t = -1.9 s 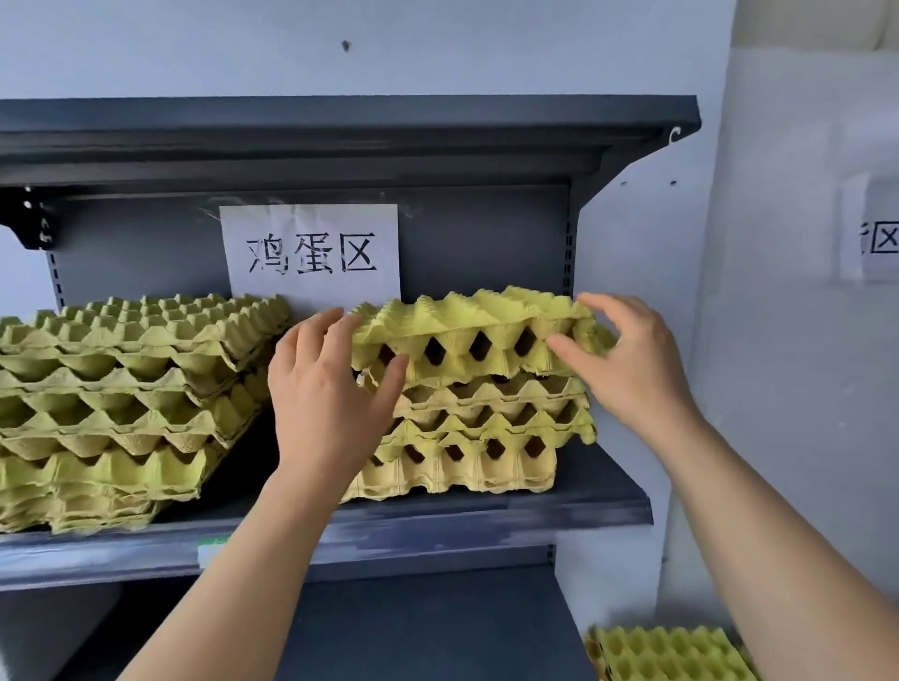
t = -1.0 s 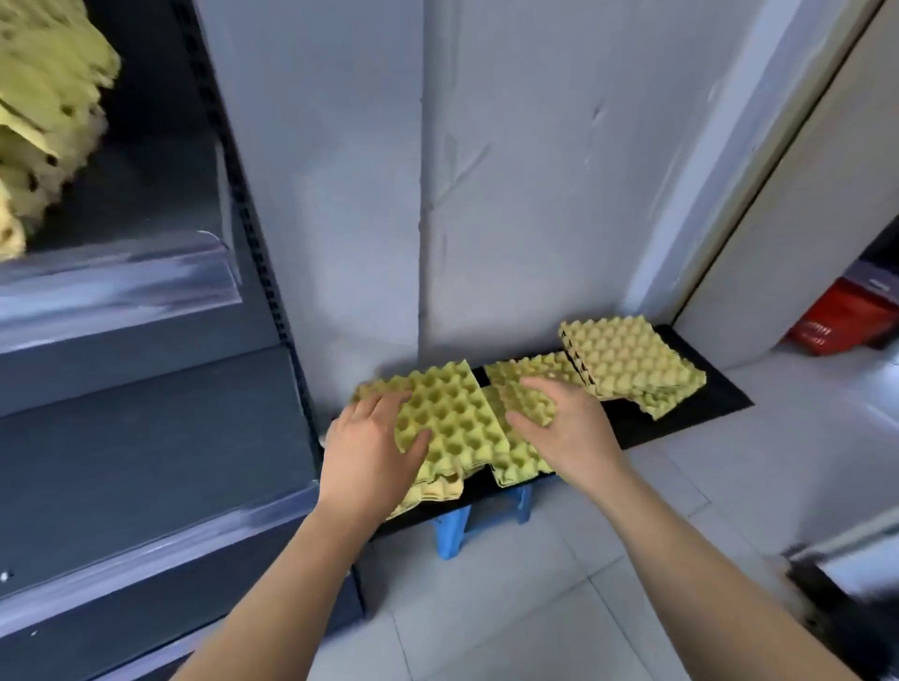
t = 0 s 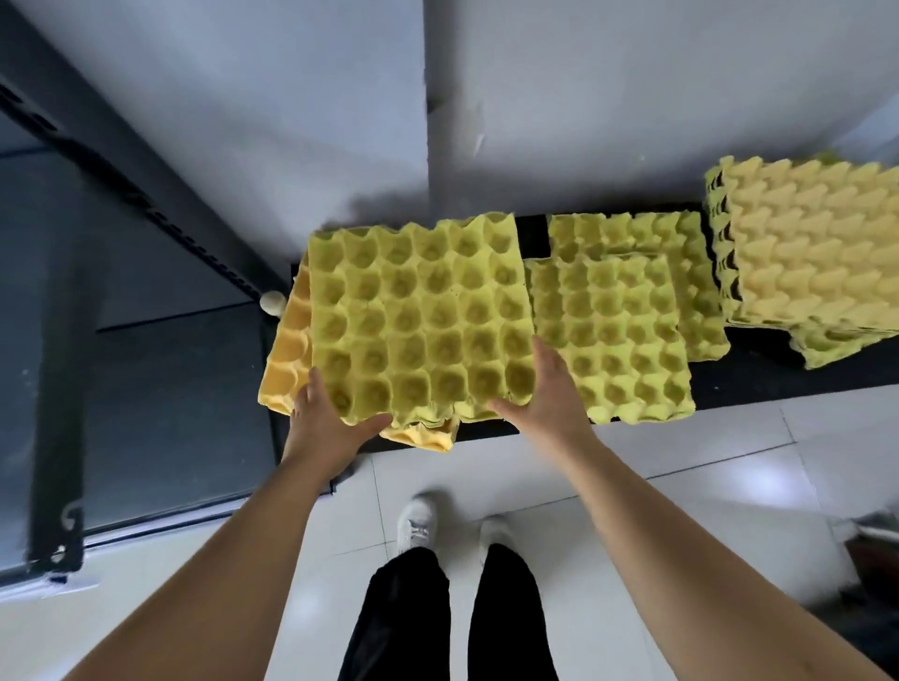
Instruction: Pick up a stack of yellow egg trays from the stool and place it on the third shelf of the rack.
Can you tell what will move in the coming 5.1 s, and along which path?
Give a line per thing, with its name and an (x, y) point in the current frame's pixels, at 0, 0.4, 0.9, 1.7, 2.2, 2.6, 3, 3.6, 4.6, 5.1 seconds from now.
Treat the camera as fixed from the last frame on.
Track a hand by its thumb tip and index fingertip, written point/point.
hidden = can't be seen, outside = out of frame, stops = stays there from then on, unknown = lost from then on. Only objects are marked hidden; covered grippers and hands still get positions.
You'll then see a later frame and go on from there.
yellow-green egg tray stack: (420, 319) (424, 318) (450, 245) outside outside outside outside outside outside outside
left hand: (393, 416)/(315, 365) (397, 407)/(313, 355) (424, 416)/(295, 337) unknown
right hand: (486, 398)/(537, 334) (490, 393)/(540, 327) (583, 385)/(674, 249) unknown

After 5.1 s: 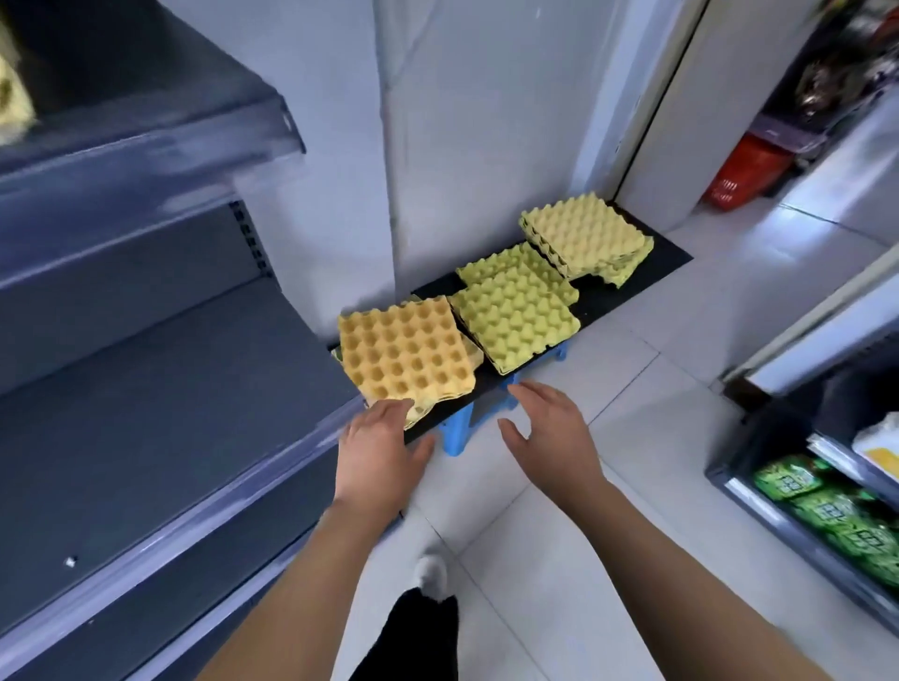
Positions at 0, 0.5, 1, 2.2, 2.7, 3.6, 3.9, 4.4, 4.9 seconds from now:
orange-yellow egg tray stack: (405, 352) (405, 352) (414, 328) (430, 279) (446, 251) outside outside outside outside
left hand: (430, 433)/(411, 401) (450, 341)/(427, 325) (424, 369)/(390, 365) (440, 321)/(371, 310) (492, 309)/(393, 318) outside outside outside outside
right hand: (504, 421)/(514, 388) (501, 323)/(506, 302) (471, 340)/(468, 328) (479, 306)/(487, 268) (520, 277)/(501, 217) (162, 627)/(114, 500) outside outside outside

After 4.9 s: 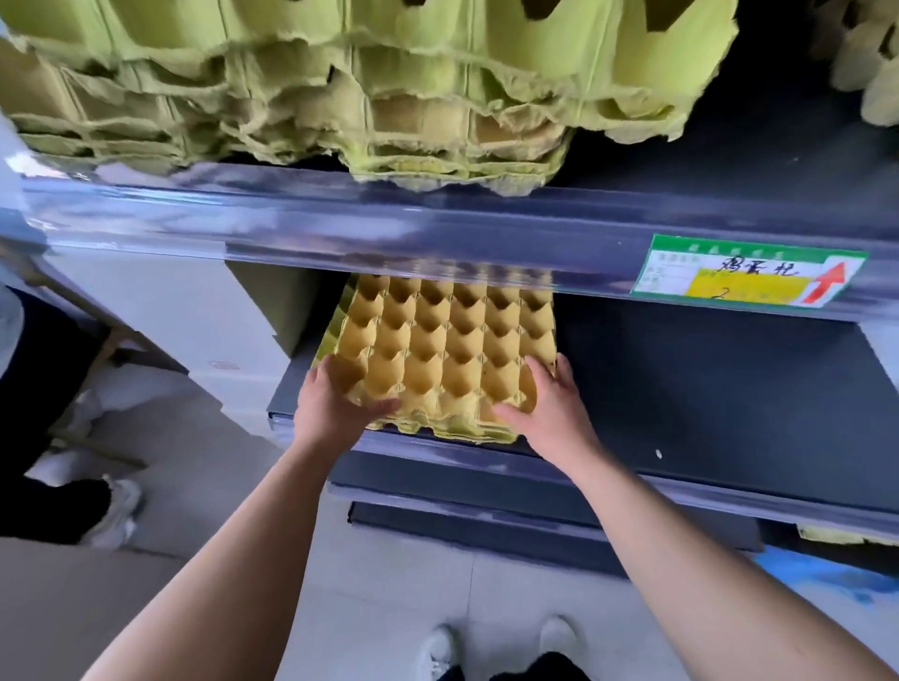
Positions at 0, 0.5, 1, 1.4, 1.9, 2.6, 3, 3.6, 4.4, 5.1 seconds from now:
left hand: (407, 406)/(360, 376) (422, 403)/(394, 363) (745, 534)/(718, 494) outside outside outside outside outside outside outside
right hand: (493, 401)/(528, 352) (549, 413)/(568, 377) outside outside outside outside outside outside outside outside

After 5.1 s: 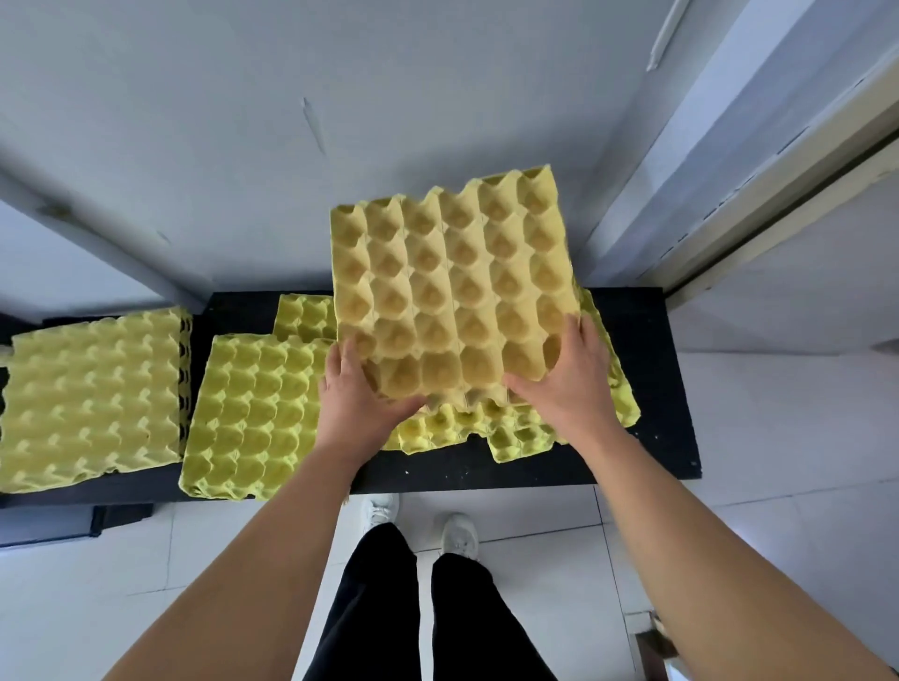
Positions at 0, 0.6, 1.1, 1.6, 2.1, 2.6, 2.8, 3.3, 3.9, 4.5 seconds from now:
pale yellow egg tray stack: (452, 285) (102, 236) outside hidden hidden hidden hidden outside outside outside
left hand: (433, 400)/(359, 334) (130, 424)/outside outside unknown
right hand: (504, 371)/(569, 310) (242, 334)/(313, 205) outside outside outside outside outside outside outside outside

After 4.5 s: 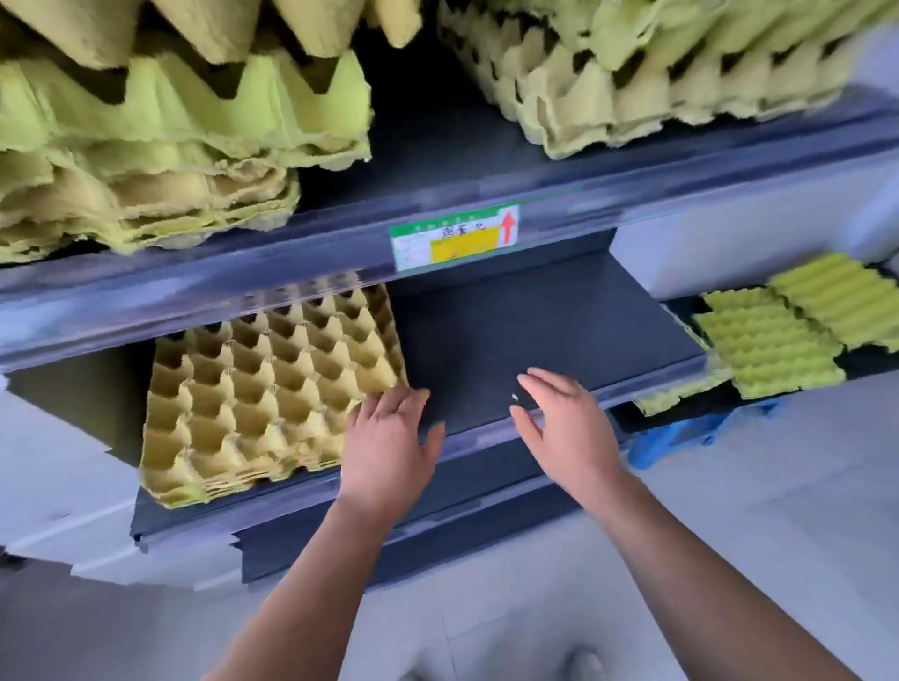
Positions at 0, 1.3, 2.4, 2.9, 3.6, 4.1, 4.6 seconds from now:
yellow-green egg tray stack: (840, 295) (840, 295) (840, 295) (838, 291) (873, 266) (864, 276) (868, 258)
left hand: (432, 435)/(419, 411) outside outside/(860, 292) (873, 328)/(813, 308) outside/(852, 277) (896, 302)/(840, 280) outside/(842, 272)
right hand: (522, 413)/(527, 392) outside outside (895, 309)/(888, 284) outside outside outside

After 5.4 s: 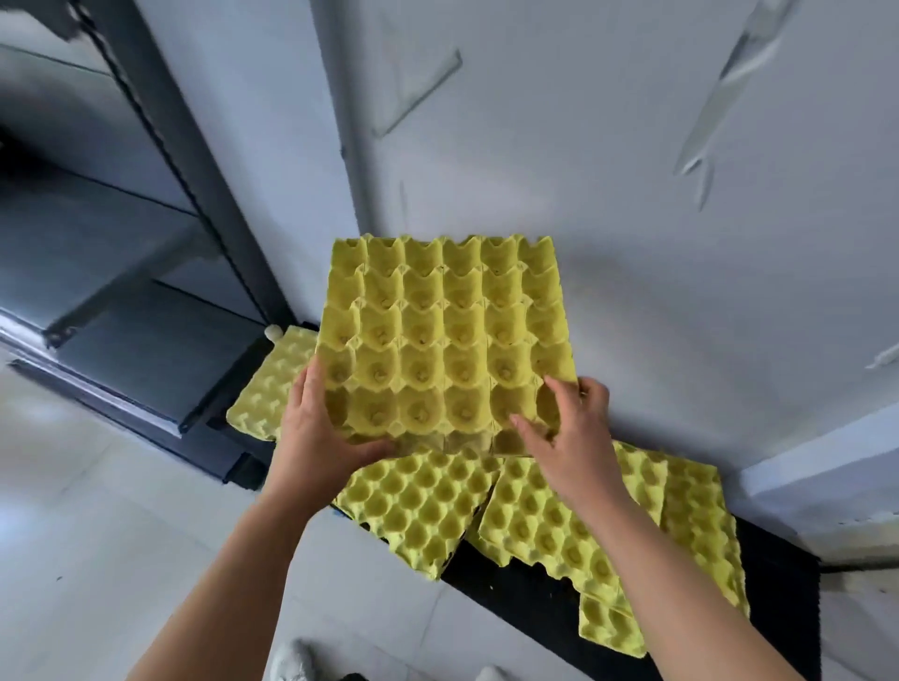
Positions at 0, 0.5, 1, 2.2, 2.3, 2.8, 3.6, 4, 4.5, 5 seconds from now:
yellow-green egg tray stack: (447, 341) (4, 291) outside outside outside outside outside outside hidden hidden
left hand: (406, 447)/(330, 346) outside outside outside outside outside outside outside outside (36, 441)/(77, 420)
right hand: (511, 420)/(543, 378) (96, 351)/(153, 305) outside outside outside outside outside outside outside outside/(9, 551)

